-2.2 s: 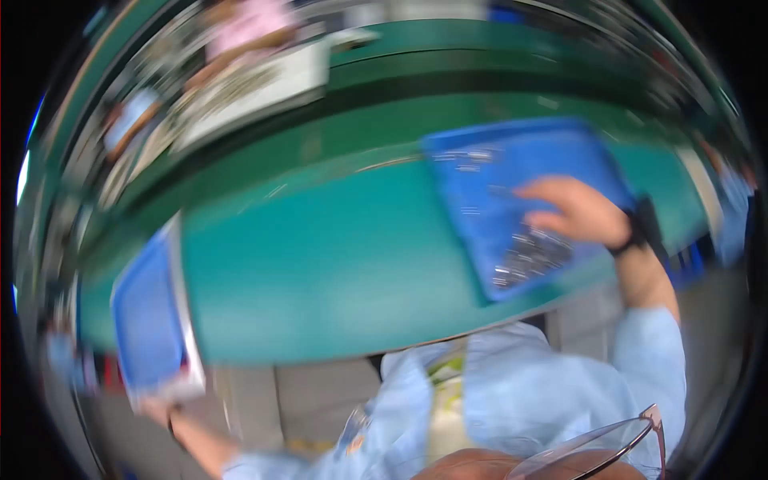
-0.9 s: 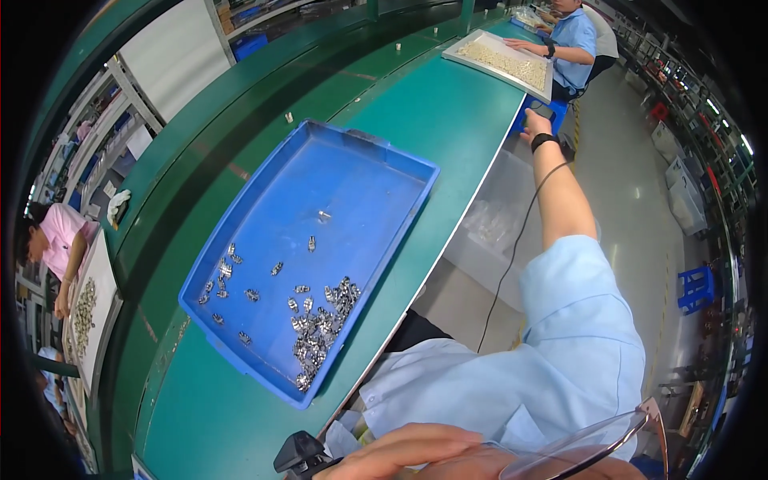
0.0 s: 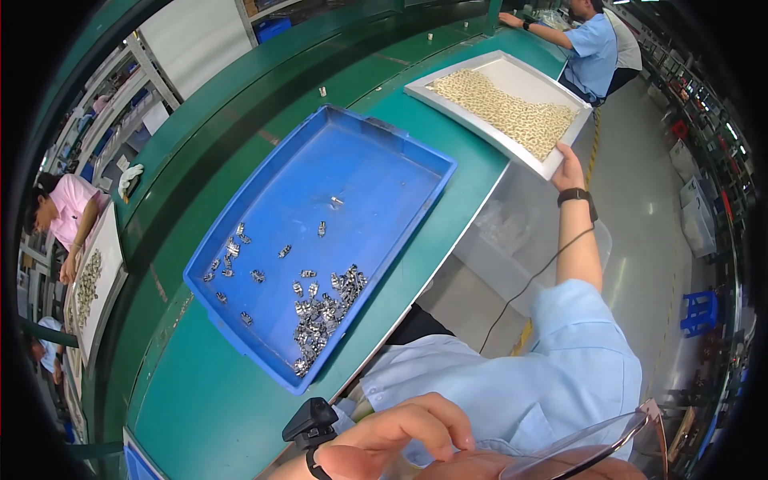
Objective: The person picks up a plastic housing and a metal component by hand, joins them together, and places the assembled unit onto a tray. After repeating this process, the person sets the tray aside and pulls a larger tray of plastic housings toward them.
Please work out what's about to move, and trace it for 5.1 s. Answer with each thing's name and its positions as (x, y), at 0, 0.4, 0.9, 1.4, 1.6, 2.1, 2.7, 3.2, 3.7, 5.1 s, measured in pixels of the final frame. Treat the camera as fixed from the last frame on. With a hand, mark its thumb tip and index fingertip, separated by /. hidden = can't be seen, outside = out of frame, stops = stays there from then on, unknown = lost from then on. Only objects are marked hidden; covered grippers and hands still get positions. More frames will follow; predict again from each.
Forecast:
large metal-framed tray of beige plastic housings: (502, 106) (498, 107) (388, 109) (261, 270) (276, 304) (268, 322) (296, 339) (297, 326) (279, 310) (279, 310)
left hand: (290, 433)/(456, 444) (293, 465)/(445, 471) outside outside/(190, 451) outside outside (462, 415)/(403, 426) (469, 349)/(416, 365) (438, 385)/(429, 376) (548, 157)/(536, 138)
right hand: (557, 140)/(549, 134) (562, 139)/(554, 127) (553, 136)/(522, 113) (459, 142)/(405, 164) (434, 111)/(392, 150) (420, 49)/(382, 115) (542, 47)/(519, 103) (586, 105)/(546, 135) (597, 126)/(564, 139) (524, 118)/(512, 110)

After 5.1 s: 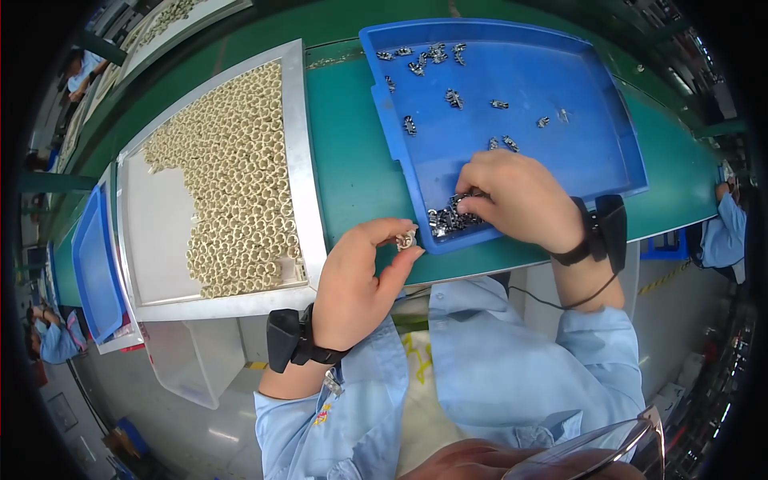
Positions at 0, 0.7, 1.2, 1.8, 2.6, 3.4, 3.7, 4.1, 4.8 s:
beige plastic housing: (406, 240) (408, 233) (415, 242) (417, 259) (417, 267) (470, 112) (487, 51) (499, 5) (499, 5)
small shiny metal component: (460, 198) (479, 177) (449, 231) (440, 260) (429, 263) hidden hidden hidden hidden
left hand: (413, 255)/(405, 231) (418, 255)/(416, 221) (423, 258)/(422, 225) (421, 265)/(414, 245) (420, 265)/(417, 251) (370, 262)/(359, 240) (280, 260)/(266, 246) (299, 282)/(294, 268) (292, 279)/(290, 271)
right hand: (476, 202)/(470, 186) (487, 172)/(475, 155) (465, 220)/(457, 210) (456, 266)/(449, 253) (447, 266)/(441, 250) outside (468, 4)/outside (491, 102)/(471, 63) (489, 176)/(476, 150)

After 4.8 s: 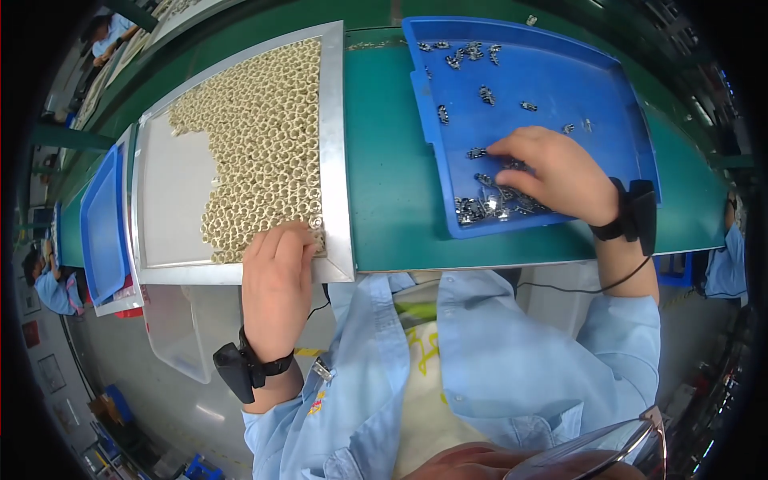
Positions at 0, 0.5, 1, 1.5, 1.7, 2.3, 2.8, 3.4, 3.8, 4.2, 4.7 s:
beige plastic housing: hidden hidden hidden hidden hidden hidden hidden (319, 252) (281, 274) (299, 270) (311, 261)
left hand: (313, 250)/(312, 242) (310, 252)/(307, 237) (317, 247)/(317, 232) (322, 256)/(321, 243) (323, 256)/(321, 246) (321, 253)/(318, 239) (329, 258)/(321, 241) (322, 266)/(310, 252) (295, 280)/(269, 272) (305, 275)/(288, 265) (330, 261)/(326, 237)
right hand: (510, 175)/(500, 150) (500, 162)/(493, 149) (495, 166)/(491, 152) (492, 171)/(493, 158) (493, 170)/(492, 158) (492, 169)/(492, 158) (492, 170)/(493, 157) (487, 164)/(483, 147) (357, 234)/(350, 227) (357, 205)/(351, 197) (422, 193)/(416, 185)

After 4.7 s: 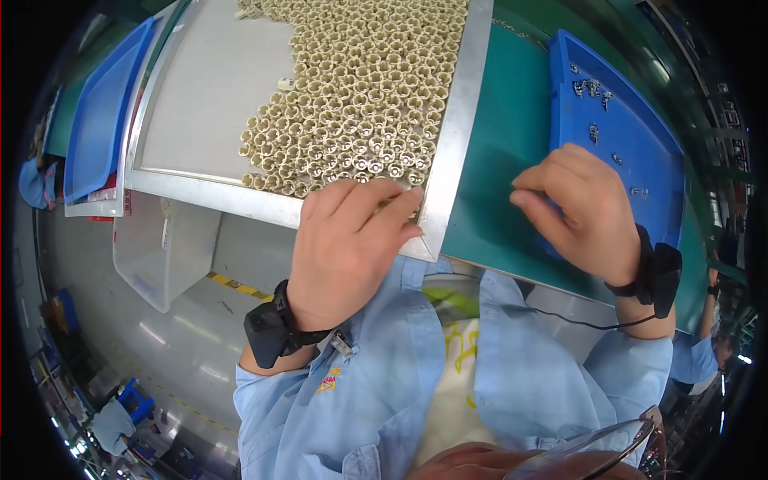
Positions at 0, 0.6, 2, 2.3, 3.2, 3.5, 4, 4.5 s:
beige plastic housing: (384, 221) (406, 215) stops
beige plastic housing: (286, 85) (286, 85) (286, 85) (294, 75) (552, 187) (574, 240) (575, 234) (581, 233)
small shiny metal component: hidden hidden hidden hidden hidden hidden (623, 166) (589, 218)
left hand: (399, 227)/(414, 201) (344, 208)/(345, 199) (259, 89)/(256, 78) (286, 90)/(286, 70) (453, 179)/(457, 141) (524, 248)/(542, 217) (530, 239)/(543, 203) (536, 236)/(551, 206)
right hand: (530, 198)/(533, 189) (583, 195)/(585, 192) (515, 258)/(519, 232) (545, 250)/(553, 230) (600, 181)/(601, 163) (599, 185)/(601, 168) (624, 180)/(620, 169) (589, 227)/(587, 193)

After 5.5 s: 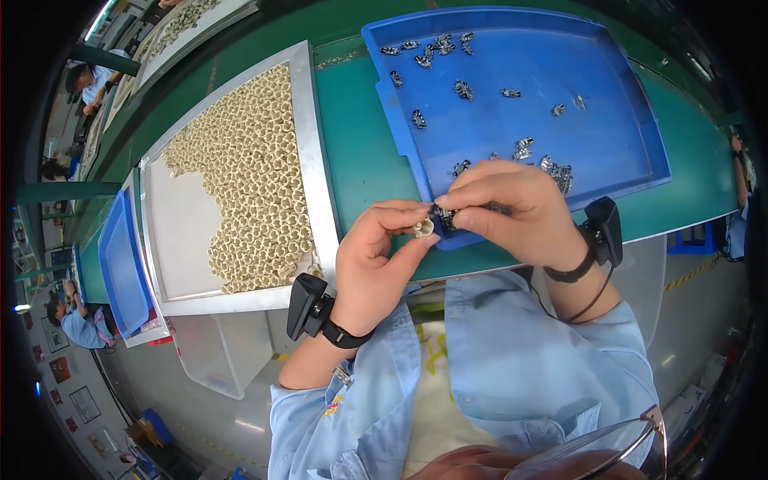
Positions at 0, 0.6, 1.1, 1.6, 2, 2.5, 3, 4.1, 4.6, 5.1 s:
beige plastic housing: (424, 227) (423, 234) (420, 234) (460, 63) outside stops
small shiny metal component: (445, 214) (438, 233) (431, 236) hidden hidden hidden hidden hidden hidden hidden
beige plastic housing: hidden hidden hidden hidden hidden hidden (185, 166) (401, 131) (405, 140) (408, 147)
small shiny metal component: hidden hidden hidden hidden hidden hidden hidden (456, 82) (437, 126) (428, 134)
left hand: (436, 243)/(424, 210) (437, 247)/(420, 226) (443, 255)/(413, 208) (448, 242)/(427, 191) (443, 240)/(435, 204) (256, 261)/(247, 252) (189, 171)/(179, 166) (411, 149)/(402, 121) (415, 156)/(407, 127) (417, 167)/(405, 137)
right hand: (462, 225)/(444, 200) (459, 237)/(448, 225) (450, 249)/(434, 226) outside outside (479, 97)/(469, 87) (473, 88)/(461, 80) (459, 84)/(438, 79) (455, 134)/(437, 119) (449, 142)/(439, 126)

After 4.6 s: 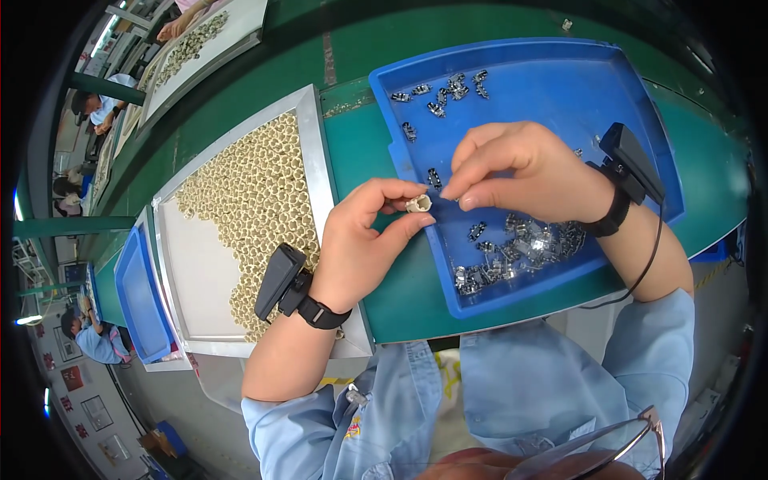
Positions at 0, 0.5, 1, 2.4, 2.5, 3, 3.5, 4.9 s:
beige plastic housing: (419, 204) (421, 211) (423, 220) (422, 210) (422, 210) hidden hidden (536, 24)
small shiny metal component: (451, 196) (442, 206) (432, 219) (432, 208) (432, 206) hidden hidden hidden
beige plastic housing: hidden hidden hidden hidden hidden hidden (196, 206) (422, 211)
left hand: (429, 221)/(420, 191) (431, 230)/(419, 201) (435, 234)/(420, 210) (438, 226)/(421, 200) (436, 224)/(417, 195) (196, 169)/(187, 156) (199, 214)/(190, 210) (429, 224)/(426, 197)
right hand: (469, 202)/(451, 188) (463, 214)/(454, 197) (456, 226)/(443, 214) (445, 219)/(443, 201) (443, 214)/(441, 196) (497, 9)/(501, 5) (497, 16)/outside (447, 187)/(437, 181)

